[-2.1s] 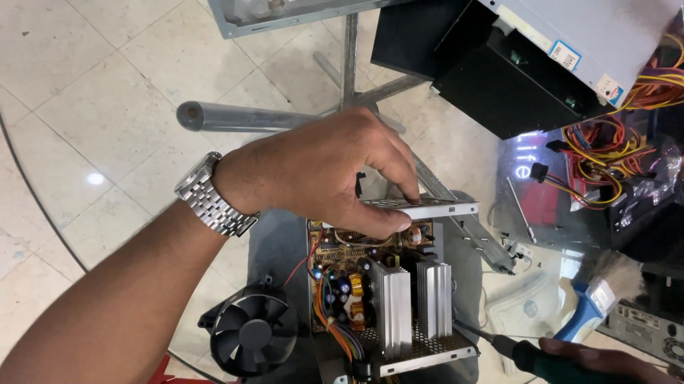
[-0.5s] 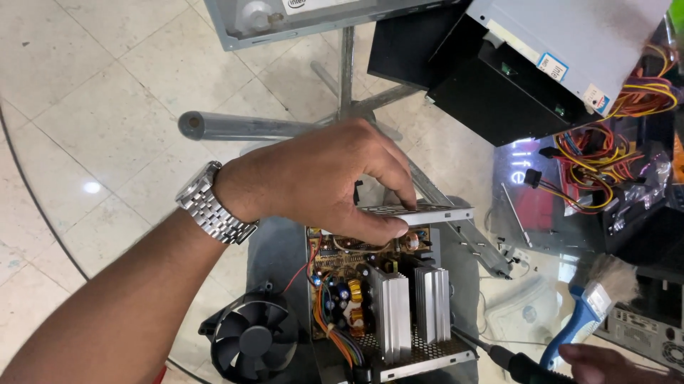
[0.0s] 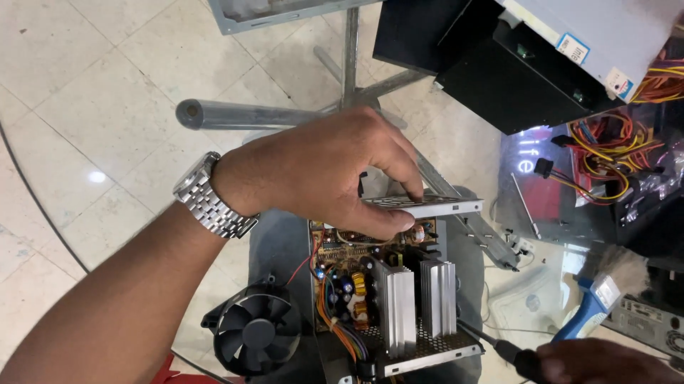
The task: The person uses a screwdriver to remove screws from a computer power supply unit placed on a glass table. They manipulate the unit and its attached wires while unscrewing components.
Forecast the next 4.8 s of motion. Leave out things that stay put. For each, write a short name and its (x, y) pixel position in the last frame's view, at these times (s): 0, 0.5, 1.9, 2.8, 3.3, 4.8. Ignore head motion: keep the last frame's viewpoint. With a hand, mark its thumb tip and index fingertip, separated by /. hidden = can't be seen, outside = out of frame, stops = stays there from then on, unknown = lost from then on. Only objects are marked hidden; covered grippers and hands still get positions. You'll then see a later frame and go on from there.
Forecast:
green-handled screwdriver: hidden (507, 361) (536, 362) (566, 359) (564, 358) outside
left hand: (414, 229)/(417, 211) (423, 230)/(438, 205) (427, 228)/(449, 205) (429, 230)/(455, 205) (428, 230)/(452, 205) (425, 232)/(453, 211)

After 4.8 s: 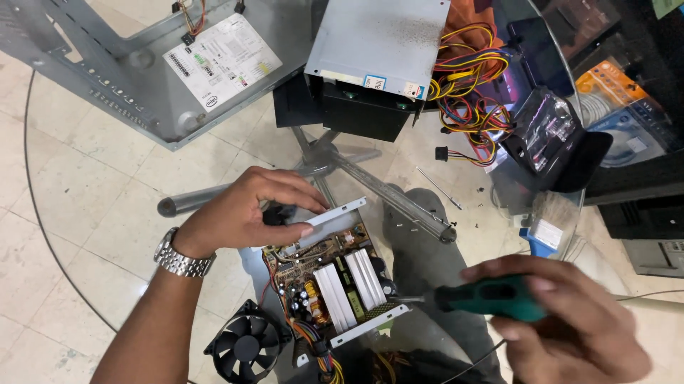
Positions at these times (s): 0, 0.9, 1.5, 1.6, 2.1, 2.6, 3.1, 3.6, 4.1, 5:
open power supply unit with wires: (332, 282) (337, 280) (335, 282) (335, 282) (336, 274) (350, 283) (344, 298) (326, 324) (290, 297) (292, 297)
green-handled screwdriver: (454, 299) (460, 284) (436, 280) (433, 280) (450, 298) (455, 294) (445, 288) (447, 289) (451, 293) (441, 291)
black cooling fan: (247, 348) (247, 348) (247, 348) (247, 348) (247, 348) (248, 345) (236, 283) (257, 250) (304, 196) (330, 189)
left hand: (311, 231)/(327, 211) (272, 300)/(268, 246) outside/(255, 327) outside/(251, 322) (432, 341)/(380, 310) (438, 339)/(413, 350) (387, 380)/outside outside/(294, 360) (239, 346)/(248, 310) (401, 338)/(378, 308)
right hand: (489, 323)/(527, 279) (478, 320)/(526, 333) (452, 315)/(472, 312) (450, 316)/(466, 309) (453, 326)/(461, 306) (450, 335)/(455, 318) (448, 333)/(450, 316) (453, 331)/(455, 315) (455, 334)/(459, 322) (443, 310)/(449, 285)

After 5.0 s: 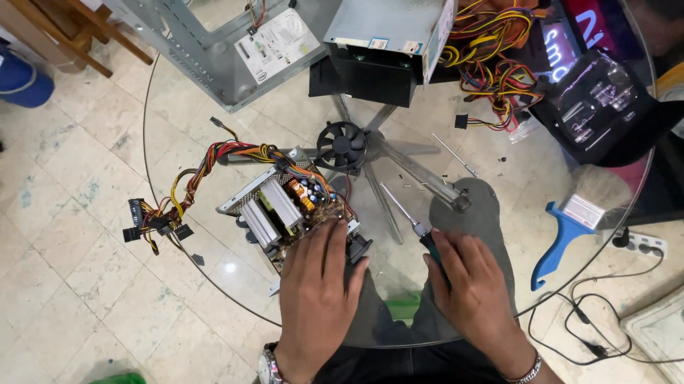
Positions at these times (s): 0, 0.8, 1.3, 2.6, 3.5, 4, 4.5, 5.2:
green-handled screwdriver: (425, 238) (427, 237) (455, 237) (489, 203) (496, 275) (502, 282) (491, 311) (441, 302)
small silver screw: hidden hidden hidden (401, 173) (390, 242) (397, 248) (404, 265) (372, 246)
left hand: (368, 260)/(345, 225) (353, 242)/(350, 217) (380, 232)/(362, 205) (420, 229)/(423, 211) (372, 237)/(384, 237) (378, 240)/(391, 238) (372, 265)/(343, 240) (359, 233)/(342, 214)
right hand: (426, 257)/(434, 232) (431, 257)/(434, 234) (460, 260)/(467, 239) (504, 214)/(501, 205) (513, 285)/(509, 272) (523, 293)/(516, 277) (499, 324)/(497, 298) (456, 325)/(456, 299)

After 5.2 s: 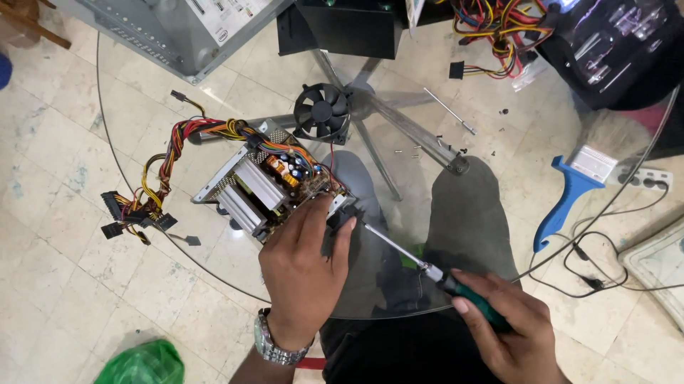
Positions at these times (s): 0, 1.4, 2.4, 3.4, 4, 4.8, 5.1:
green-handled screwdriver: (442, 279) (420, 266) (415, 272) (419, 267) (420, 263) (415, 269) (416, 272)
small silver screw: (367, 225) (351, 208) hidden hidden hidden hidden hidden
right hand: (458, 302)/(458, 275) (430, 288)/(430, 260) (420, 289)/(427, 276) (419, 287)/(425, 272) (422, 282)/(423, 262) (409, 290)/(427, 252) (415, 285)/(421, 256)

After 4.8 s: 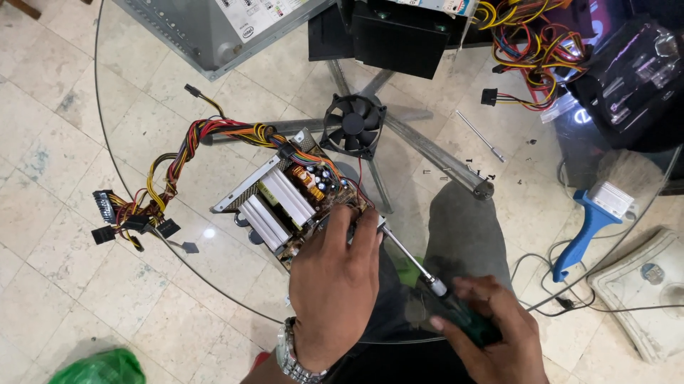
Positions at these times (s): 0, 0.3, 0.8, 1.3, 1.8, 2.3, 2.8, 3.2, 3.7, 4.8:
open power supply unit with wires: (296, 205) (296, 205) (296, 204) (296, 206) (297, 206) (298, 206) (307, 216) stops
green-handled screwdriver: (444, 293) (444, 296) (450, 288) (441, 297) (448, 290) (447, 292) (571, 233) (561, 209) (572, 223) (492, 336)
small silver screw: hidden hidden hidden hidden hidden hidden hidden (488, 160) (490, 162) (404, 292)
left hand: (378, 233)/(372, 212) (378, 232)/(371, 213) (377, 233)/(372, 213) (378, 233)/(372, 213) (378, 232)/(372, 212) (380, 234)/(377, 214) (396, 252)/(371, 219) (385, 259)/(359, 225) (410, 281)/(392, 261) (398, 293)/(408, 287)
right hand: (437, 316)/(456, 277) (444, 311)/(448, 281) (451, 305)/(455, 287) (453, 304)/(437, 285) (444, 315)/(457, 283) (465, 299)/(444, 289) (570, 252)/(583, 236) (564, 219)/(572, 209) (571, 242)/(583, 226) (492, 352)/(502, 331)

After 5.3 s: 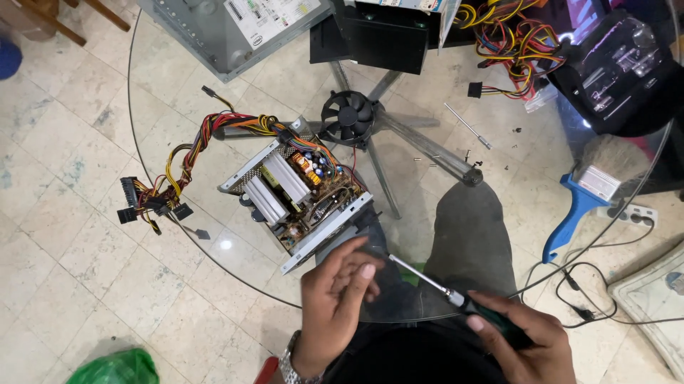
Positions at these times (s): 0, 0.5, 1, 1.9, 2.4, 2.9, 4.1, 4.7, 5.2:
green-handled screwdriver: (464, 303) (422, 291) (425, 288) (418, 291) (422, 289) (437, 286) (421, 294) stops
small silver screw: (391, 257) (354, 237) (349, 223) (356, 232) (363, 233) (384, 227) (370, 232) stops
left hand: (372, 270)/(372, 247) (346, 225)/(331, 213) (332, 216)/(315, 197) (349, 231)/(343, 223) (346, 232)/(340, 229) (342, 242)/(329, 239) (345, 238)/(338, 226) stops
right hand: (470, 320)/(469, 296) (434, 311)/(429, 286) (441, 313)/(441, 279) (435, 306)/(429, 288) (425, 305)/(423, 282) (440, 301)/(440, 291) (427, 304)/(418, 283) (420, 306)/(424, 287) (426, 293)/(419, 277)

